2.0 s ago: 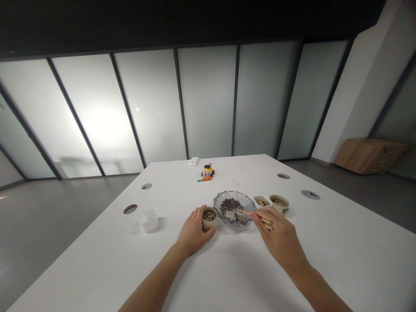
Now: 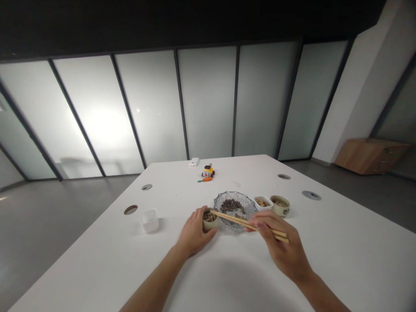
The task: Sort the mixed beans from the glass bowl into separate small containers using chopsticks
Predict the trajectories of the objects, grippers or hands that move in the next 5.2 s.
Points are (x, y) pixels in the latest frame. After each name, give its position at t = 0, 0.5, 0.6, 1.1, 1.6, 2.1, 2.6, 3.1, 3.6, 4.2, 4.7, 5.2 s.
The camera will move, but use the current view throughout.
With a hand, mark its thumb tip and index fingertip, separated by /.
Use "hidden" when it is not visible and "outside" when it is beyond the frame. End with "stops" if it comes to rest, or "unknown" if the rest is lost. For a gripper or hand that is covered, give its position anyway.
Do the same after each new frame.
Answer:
pair of wooden chopsticks: (249, 225) (254, 216) (252, 216) (248, 216) (248, 211) (251, 216) (247, 214) (264, 215) (261, 216) (255, 217) (251, 220) (246, 223)
right hand: (259, 221)/(249, 227) (253, 212)/(250, 211) (256, 211)/(252, 211) (251, 215)/(246, 213) (254, 208)/(248, 207) (257, 206)/(252, 206) (253, 209)/(244, 209) (262, 210)/(262, 214) (259, 213)/(257, 217) (265, 211)/(260, 217) (259, 213)/(255, 217) (252, 218)/(246, 224)

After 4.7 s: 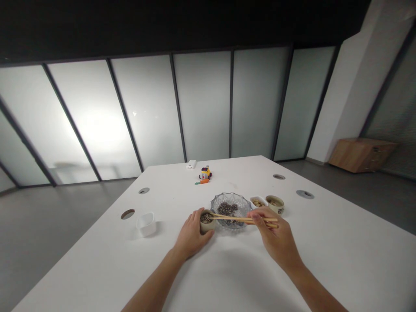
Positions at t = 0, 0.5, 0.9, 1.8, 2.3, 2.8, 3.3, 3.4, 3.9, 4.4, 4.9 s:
pair of wooden chopsticks: (244, 220) (240, 223) (265, 216) (241, 215) (249, 213) (250, 218) (252, 216) (251, 218) (253, 219) (250, 223) (244, 226)
right hand: (252, 213)/(248, 217) (245, 218)/(240, 224) (275, 207)/(265, 210) (241, 214)/(240, 216) (246, 210)/(245, 212) (246, 216)/(244, 219) (253, 212)/(249, 214) (250, 214)/(246, 217) (250, 215)/(248, 215) (244, 220)/(242, 222) (244, 224)/(240, 226)

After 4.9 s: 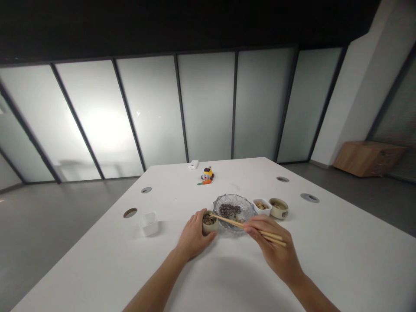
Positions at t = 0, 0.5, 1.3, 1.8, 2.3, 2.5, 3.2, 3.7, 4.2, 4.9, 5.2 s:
pair of wooden chopsticks: (248, 229) (255, 226) (255, 224) (253, 226) (246, 229) (246, 228) (251, 228) (259, 223) stops
right hand: (249, 226)/(245, 229) (253, 221)/(251, 225) (252, 222)/(250, 226) (254, 224)/(248, 227) (243, 227)/(240, 231) (243, 227)/(240, 231) (251, 225)/(246, 228) (255, 219)/(255, 224) (253, 220)/(255, 225) (255, 219)/(255, 223) (262, 216)/(258, 221)

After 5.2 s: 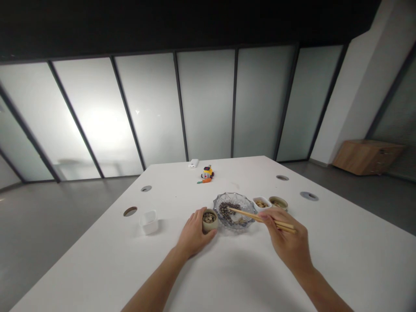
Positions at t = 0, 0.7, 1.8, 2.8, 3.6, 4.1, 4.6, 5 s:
pair of wooden chopsticks: (262, 219) (268, 223) (260, 222) (262, 219) (261, 213) (243, 199) stops
right hand: (263, 214)/(259, 219) (266, 216)/(263, 221) (256, 217)/(254, 220) (264, 218)/(259, 221) (261, 202)/(259, 208) (235, 186)/(239, 196) stops

